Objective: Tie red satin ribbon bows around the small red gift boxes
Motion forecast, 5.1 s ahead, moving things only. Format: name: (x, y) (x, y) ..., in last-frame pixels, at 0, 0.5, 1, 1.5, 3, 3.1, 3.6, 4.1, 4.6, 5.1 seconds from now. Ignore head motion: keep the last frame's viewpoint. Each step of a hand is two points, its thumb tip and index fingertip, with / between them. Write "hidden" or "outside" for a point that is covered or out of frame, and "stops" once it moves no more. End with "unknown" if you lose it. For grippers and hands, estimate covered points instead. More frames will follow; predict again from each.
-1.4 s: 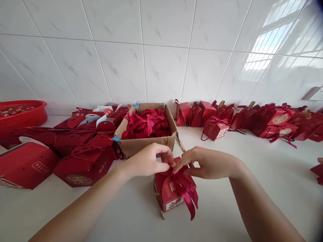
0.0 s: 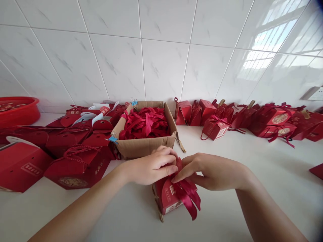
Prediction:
small red gift box with gold rope handle: (170, 192) (170, 193) (170, 193) (170, 193) (175, 194) (175, 195) stops
red satin ribbon: (178, 181) (178, 183) (179, 183) (180, 184) (181, 175) stops
left hand: (178, 168)/(177, 176) (179, 168)/(175, 176) (174, 177)/(168, 176) (175, 180)/(171, 179) (178, 172)/(169, 181) (179, 173)/(168, 182) (177, 175)/(168, 184) (179, 175)/(160, 181) stops
right hand: (195, 175)/(169, 188) (194, 177)/(170, 190) (194, 179)/(172, 191) (194, 179)/(172, 190) (189, 169)/(185, 167) (189, 168)/(186, 166) (190, 169)/(188, 171) (189, 175)/(190, 176) (187, 177)/(192, 180) (184, 174)/(191, 174)

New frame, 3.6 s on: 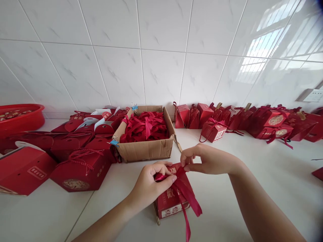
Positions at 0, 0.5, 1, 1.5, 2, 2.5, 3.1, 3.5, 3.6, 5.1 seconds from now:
small red gift box with gold rope handle: (172, 195) (172, 197) (175, 196) (174, 196) (173, 196) (171, 196) (164, 204) (152, 207) (149, 209) (201, 196)
red satin ribbon: (178, 176) (179, 177) (179, 177) (179, 176) (178, 177) (176, 180) (176, 183) (169, 184) (168, 183) (199, 184)
left hand: (175, 176)/(166, 184) (176, 176)/(159, 182) (175, 173)/(161, 181) (177, 173)/(158, 181) (175, 175)/(158, 183) (175, 177)/(156, 184) (174, 185)/(162, 191) (168, 183)/(150, 188) (167, 182)/(152, 189) (185, 193)/(192, 178)
right hand: (186, 169)/(185, 171) (186, 175)/(187, 176) (184, 177)/(189, 180) (181, 174)/(188, 175) (183, 177)/(192, 174) (183, 178)/(193, 174) (182, 179)/(191, 177) (177, 180)/(190, 178) (176, 178)/(187, 178) (210, 224)/(200, 173)

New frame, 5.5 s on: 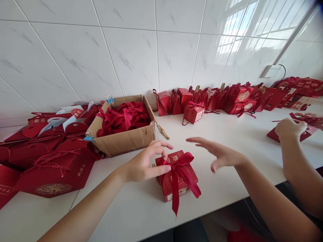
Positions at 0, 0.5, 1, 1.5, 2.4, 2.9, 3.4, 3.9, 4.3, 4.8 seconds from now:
small red gift box with gold rope handle: (177, 177) (175, 181) (175, 182) (175, 182) (188, 138) (189, 115) (201, 115) stops
red satin ribbon: (175, 166) (170, 167) (171, 166) (170, 168) (191, 127) (191, 109) (203, 108) stops
small red gift box with red rope handle: (58, 172) (58, 172) (58, 172) (58, 172) (58, 172) (58, 172) (58, 172) (48, 183) (125, 180) (143, 180)
small red gift box with bow and cream label: (194, 113) (194, 113) (194, 113) (194, 113) (194, 113) (200, 108) (215, 112) stops
left hand: (169, 168)/(162, 167) (166, 164)/(160, 169) (170, 160)/(163, 169) (164, 153)/(168, 158) unknown
right hand: (205, 175)/(186, 145) (173, 168)/(169, 168) (174, 169)/(173, 171) (179, 160)/(173, 154) (189, 147)/(195, 130) (183, 120)/(198, 113) (194, 120)/(213, 119) (197, 127)/(211, 124) (198, 128)/(208, 124) (196, 127)/(202, 122)

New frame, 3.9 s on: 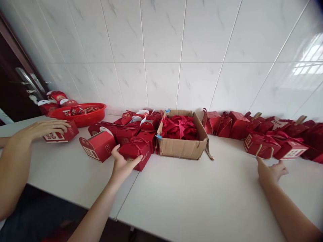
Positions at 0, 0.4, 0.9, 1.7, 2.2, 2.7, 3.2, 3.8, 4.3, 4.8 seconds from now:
small red gift box with red rope handle: (135, 154) (180, 176) (193, 184) (193, 183) (196, 179) (202, 175) (205, 174) (201, 173) (202, 172) (204, 170)
red satin ribbon: hidden hidden hidden hidden (189, 109) (180, 165) (187, 137) (193, 158) (185, 177) (185, 178)
left hand: (141, 155)/(121, 146) (179, 183)/(172, 154) (183, 163)/(184, 162) (182, 131)/(188, 133) (188, 100)/(186, 100) (172, 157)/(165, 153) (197, 154)/(189, 158) (189, 155)/(182, 159) (192, 154)/(183, 160) (196, 153)/(187, 157)
right hand: (254, 156)/(277, 159) (256, 158)/(272, 157) (254, 155)/(264, 153) (209, 209)/(203, 158) (205, 199)/(207, 155) (208, 193)/(211, 153) (213, 174)/(207, 165) (203, 168)/(202, 163) (200, 166)/(202, 168) (201, 157)/(203, 162)

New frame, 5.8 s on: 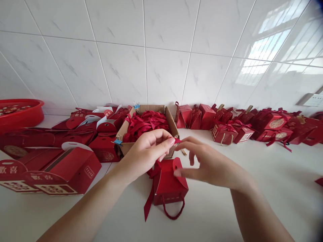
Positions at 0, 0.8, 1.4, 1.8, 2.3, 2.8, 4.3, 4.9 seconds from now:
red satin ribbon: (157, 167) (150, 202) (151, 203) (151, 202) (152, 201) (182, 164) (182, 167) (180, 166)
left hand: (176, 139)/(172, 149) (185, 160)/(185, 166) (183, 158)/(186, 169) (181, 156)/(183, 166) (177, 162)/(184, 167) (170, 139)/(169, 150) (134, 169)/(129, 180) (132, 193)/(131, 192)
right hand: (176, 172)/(172, 153) (186, 182)/(177, 157) (193, 174)/(191, 171) (192, 172)/(190, 172) (185, 165)/(193, 173) (201, 137)/(204, 150) (256, 116)/(260, 121) (222, 153)/(232, 161)

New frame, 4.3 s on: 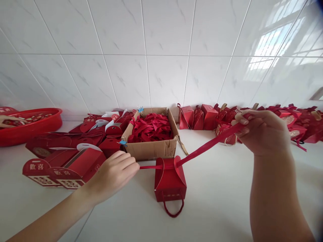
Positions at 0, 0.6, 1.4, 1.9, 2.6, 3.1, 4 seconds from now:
red satin ribbon: (178, 164) (179, 165) (173, 166) (173, 171) (173, 163) (172, 160) (174, 164)
left hand: (136, 167)/(132, 177) (136, 190)/(135, 189) (142, 176)/(139, 152) (124, 147)/(141, 141) (156, 133)/(156, 135) (156, 120)/(156, 126) (163, 111)/(157, 109)
right hand: (248, 115)/(252, 119) (219, 151)/(230, 159) (192, 170)/(185, 181) (208, 146)/(204, 145) (206, 118)/(208, 128) (202, 114)/(204, 124) (198, 107)/(197, 116)

